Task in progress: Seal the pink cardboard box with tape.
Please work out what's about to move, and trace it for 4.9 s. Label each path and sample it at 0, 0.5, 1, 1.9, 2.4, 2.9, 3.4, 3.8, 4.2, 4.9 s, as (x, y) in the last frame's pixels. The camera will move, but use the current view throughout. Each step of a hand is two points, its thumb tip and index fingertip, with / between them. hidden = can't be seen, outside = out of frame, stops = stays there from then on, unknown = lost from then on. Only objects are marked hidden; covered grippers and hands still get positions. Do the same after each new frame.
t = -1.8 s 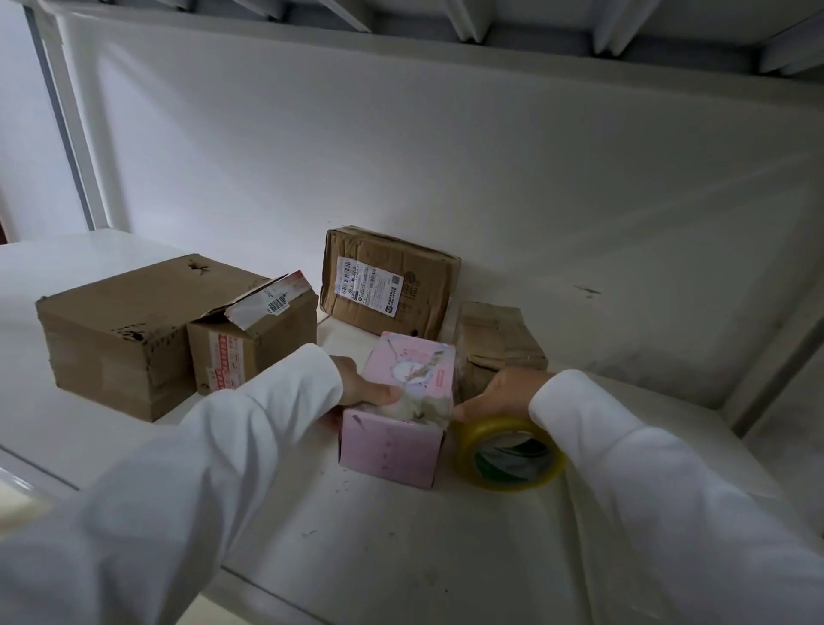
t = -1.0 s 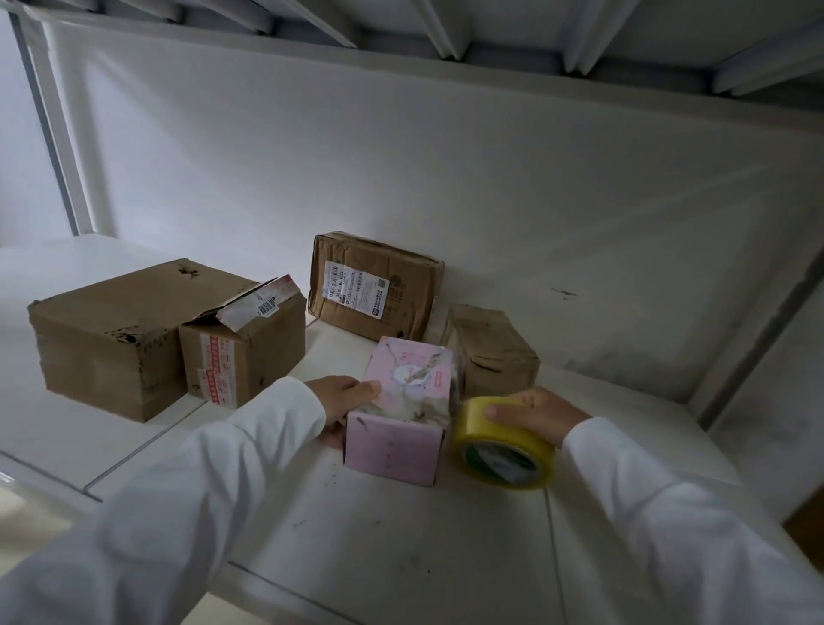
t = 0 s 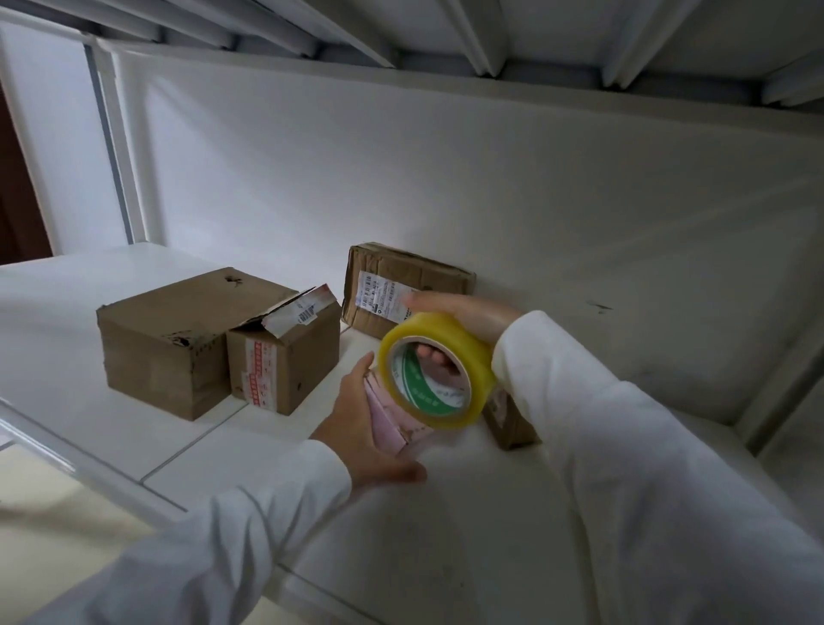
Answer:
pink cardboard box: (409, 410) (413, 419) (411, 395) (440, 427) (425, 426) (441, 411) (451, 421) (424, 413) (412, 401) (418, 383)
yellowish roll of packing tape: (436, 371) (416, 361) (447, 444) (430, 357) (418, 377) (465, 491) (461, 375) (431, 363) (432, 357) (450, 447)
small worn brown cardboard box: (510, 399) (505, 394) (530, 370) (530, 370) (530, 370) (530, 370) (530, 370) (526, 385) (520, 381) (530, 371)
left hand: (428, 472)/(377, 355) (413, 428)/(372, 360) (407, 438)/(361, 359) (438, 476)/(398, 355) (435, 441)/(399, 377) (440, 441)/(395, 378) (415, 368)/(406, 412) (389, 359)/(379, 341) (442, 446)/(375, 343) (421, 418)/(356, 370)
right hand: (387, 304)/(401, 342) (378, 320)/(387, 338) (398, 410)/(424, 397) (398, 340)/(405, 347) (386, 349)/(395, 366) (411, 447)/(434, 465) (436, 354)/(439, 362) (416, 308)/(421, 327) (416, 311)/(427, 329) (405, 414)/(432, 398)

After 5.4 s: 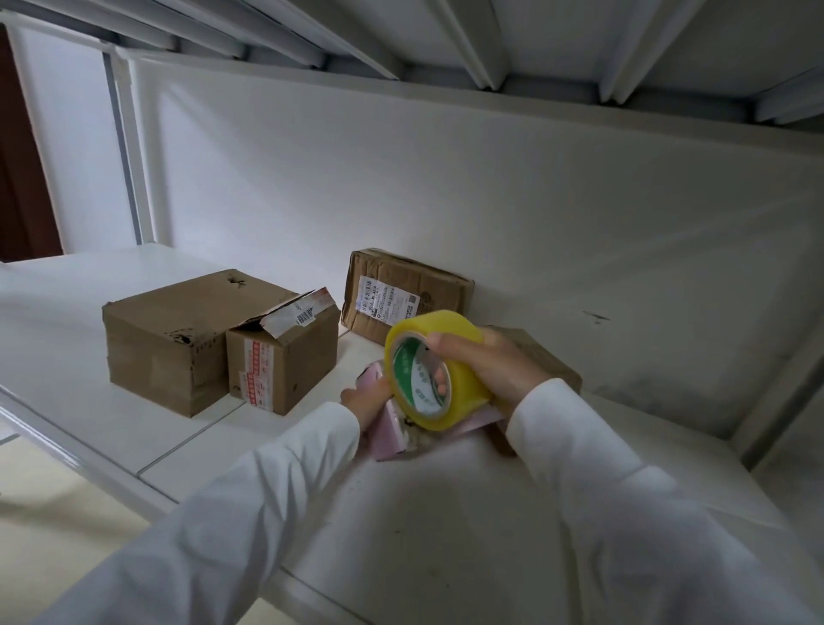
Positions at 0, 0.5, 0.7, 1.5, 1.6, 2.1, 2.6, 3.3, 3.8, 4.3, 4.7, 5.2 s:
pink cardboard box: (418, 415) (417, 408) (412, 409) (427, 402) (430, 399) (431, 413) (433, 412) (429, 392) (408, 397) (412, 402) stops
yellowish roll of packing tape: (436, 370) (419, 371) (421, 387) (452, 489) (454, 488) (455, 365) (447, 373) (450, 462) (463, 453) (483, 442) stops
small worn brown cardboard box: (525, 378) (525, 378) (525, 378) (525, 378) (525, 378) (519, 397) (516, 394) (520, 379) stops
left hand: (406, 368)/(370, 394) (426, 456)/(376, 341) (422, 446)/(375, 351) (418, 438)/(365, 374) (414, 455)/(360, 360) (422, 394)/(384, 392) (431, 439)/(401, 359) (424, 416)/(380, 371) (401, 375)/(367, 321) (450, 378)/(426, 343) (460, 405)/(420, 344) (465, 408)/(422, 345)
right hand: (422, 339)/(428, 344) (392, 326)/(409, 338) (383, 338)/(412, 345) (395, 433)/(417, 383) (397, 430)/(420, 383) (436, 334)/(439, 349) (416, 340)/(424, 350) (414, 438)/(440, 421) (438, 418)/(451, 415) (480, 378)/(476, 394) (480, 379)/(491, 416) (631, 491)/(658, 503)

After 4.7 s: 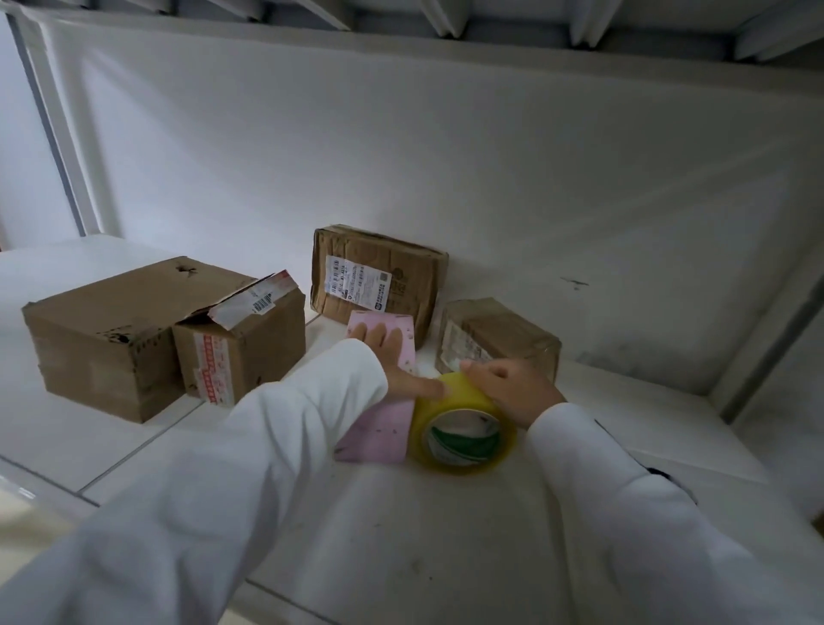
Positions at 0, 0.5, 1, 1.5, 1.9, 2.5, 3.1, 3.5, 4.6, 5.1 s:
black-handled scissors: (657, 474) (637, 474) (640, 471) (628, 361) (522, 423) (491, 463) (504, 472) (471, 468) (442, 449) (439, 446)
left hand: (438, 386)/(394, 324) (443, 389)/(396, 324) (449, 390)/(393, 324) (450, 390)/(394, 324) (456, 390)/(397, 325) (444, 378)/(395, 316) (445, 379)/(393, 317) (446, 377)/(395, 316) (433, 347)/(389, 318) (431, 342)/(390, 323)
right hand: (457, 358)/(472, 395) (618, 459)/(645, 469) (635, 467)/(664, 483) (607, 374)/(634, 400) (564, 436)/(506, 457) (491, 459)/(469, 517) (501, 460)/(489, 532) (438, 458)/(473, 520) (409, 423)/(417, 489) (407, 421)/(417, 481)

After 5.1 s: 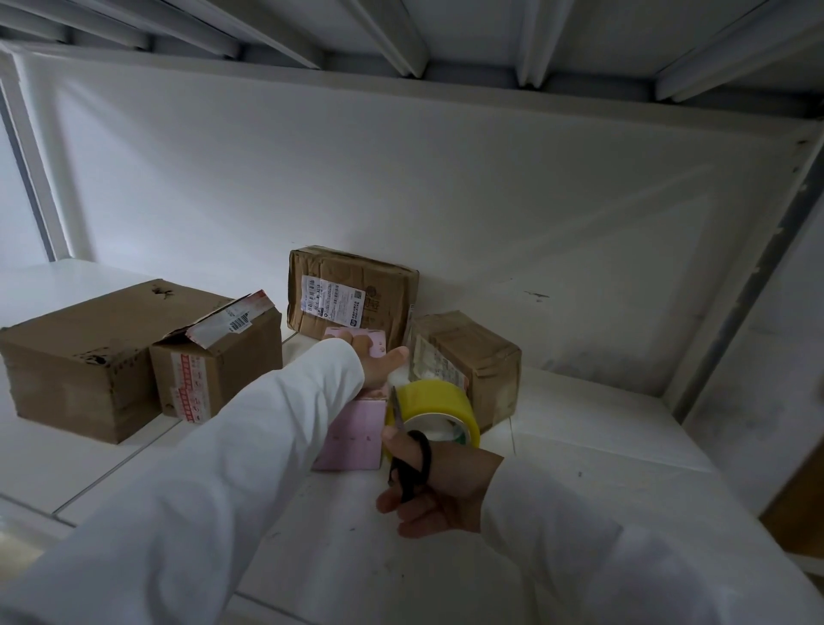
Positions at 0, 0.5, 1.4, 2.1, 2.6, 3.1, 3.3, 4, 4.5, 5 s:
pink cardboard box: (353, 401) (353, 401) (353, 401) (370, 402) (365, 396) stops
yellowish roll of packing tape: (433, 428) (433, 428) (431, 431) (459, 441) (469, 443) (466, 443) (467, 443) (457, 440) (450, 440) (428, 438)
black-handled scissors: (403, 446) (436, 473) hidden (566, 492) stops
left hand: (400, 354)/(362, 338) (404, 366)/(364, 334) (388, 380)/(363, 335) (393, 401)/(388, 344) (467, 405)/(425, 370) (432, 375)/(422, 365) (430, 382)/(422, 368) (441, 389)/(420, 395) (445, 386)/(436, 388) (386, 370)/(383, 372)
right hand: (375, 427)/(386, 482) (408, 466)/(411, 531) (399, 388)/(405, 367) (432, 436)/(445, 407) (431, 444)/(444, 412) (425, 446)/(449, 398) (429, 444)/(456, 406) (419, 441)/(447, 412) (426, 419)/(432, 407) (403, 406)/(400, 391)

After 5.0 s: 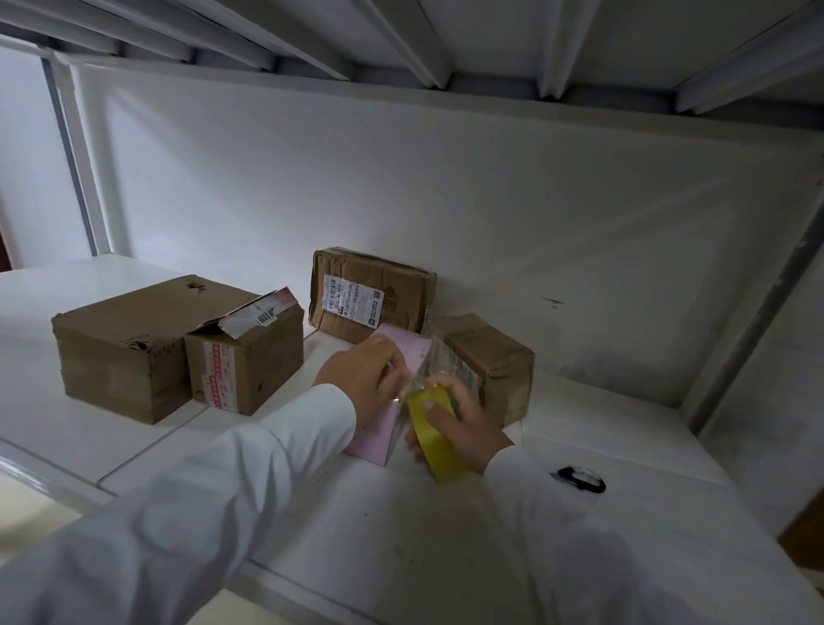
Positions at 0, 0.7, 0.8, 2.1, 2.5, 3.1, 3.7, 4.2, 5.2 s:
pink cardboard box: (382, 392) (385, 389) (382, 389) (382, 390) (392, 394) (368, 373) (387, 407) (395, 405) (401, 396)
yellowish roll of packing tape: (440, 433) (460, 426) (456, 426) (470, 429) (469, 430) (465, 426) (467, 426) (463, 424) (469, 427)
left hand: (402, 366)/(399, 368) (439, 380)/(424, 331) (450, 370)/(444, 331) (390, 395)/(375, 358) (385, 358)/(377, 343) (374, 359)/(358, 321) (375, 438)/(348, 382) (417, 432)/(382, 357) (403, 376)/(373, 396)
right hand: (417, 401)/(415, 386) (442, 385)/(442, 376) (435, 387)/(435, 376) (483, 384)/(476, 383) (478, 383)/(474, 381) (457, 382)/(454, 375) (471, 381)/(463, 378) (462, 378)/(457, 373) (473, 374)/(468, 368)

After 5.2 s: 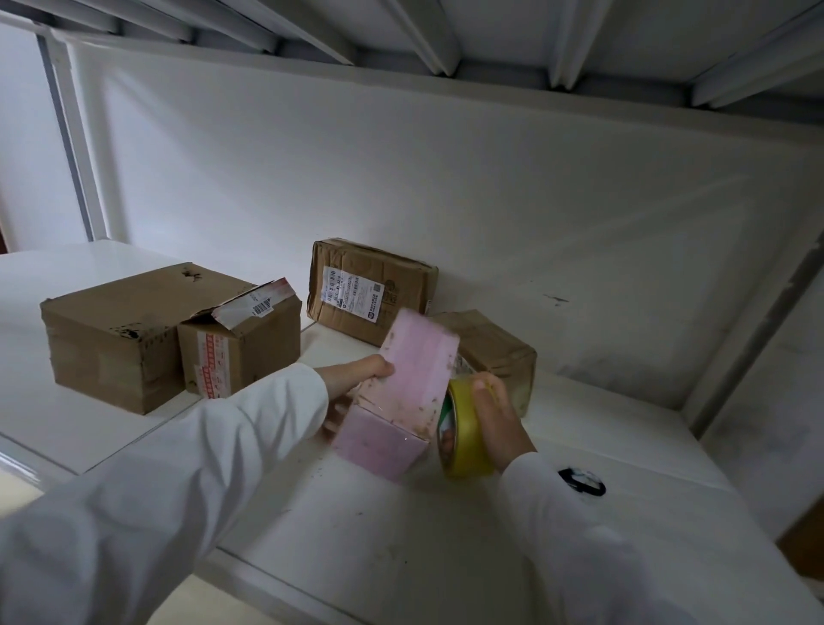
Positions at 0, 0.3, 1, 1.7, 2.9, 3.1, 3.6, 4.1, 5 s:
pink cardboard box: (399, 393) (399, 372) (393, 381) stops
yellowish roll of packing tape: (469, 427) (470, 428) (469, 427) (511, 394) (498, 396) (501, 397) (482, 385) (494, 407) (486, 426)
left hand: (402, 372)/(371, 391) (405, 431)/(352, 310) (430, 328)/(430, 311) (443, 347)/(431, 325) (463, 306)/(462, 318) (474, 306)/(462, 323) (453, 288)/(436, 310) (422, 254)/(405, 274) (402, 305)/(387, 279)
right hand: (475, 372)/(470, 366) (478, 379)/(472, 375) (478, 383)/(469, 379) (509, 329)/(496, 333) (477, 326)/(462, 327) (478, 323)/(465, 328) (455, 326)/(456, 322) (453, 310)/(460, 331) (447, 333)/(452, 356)

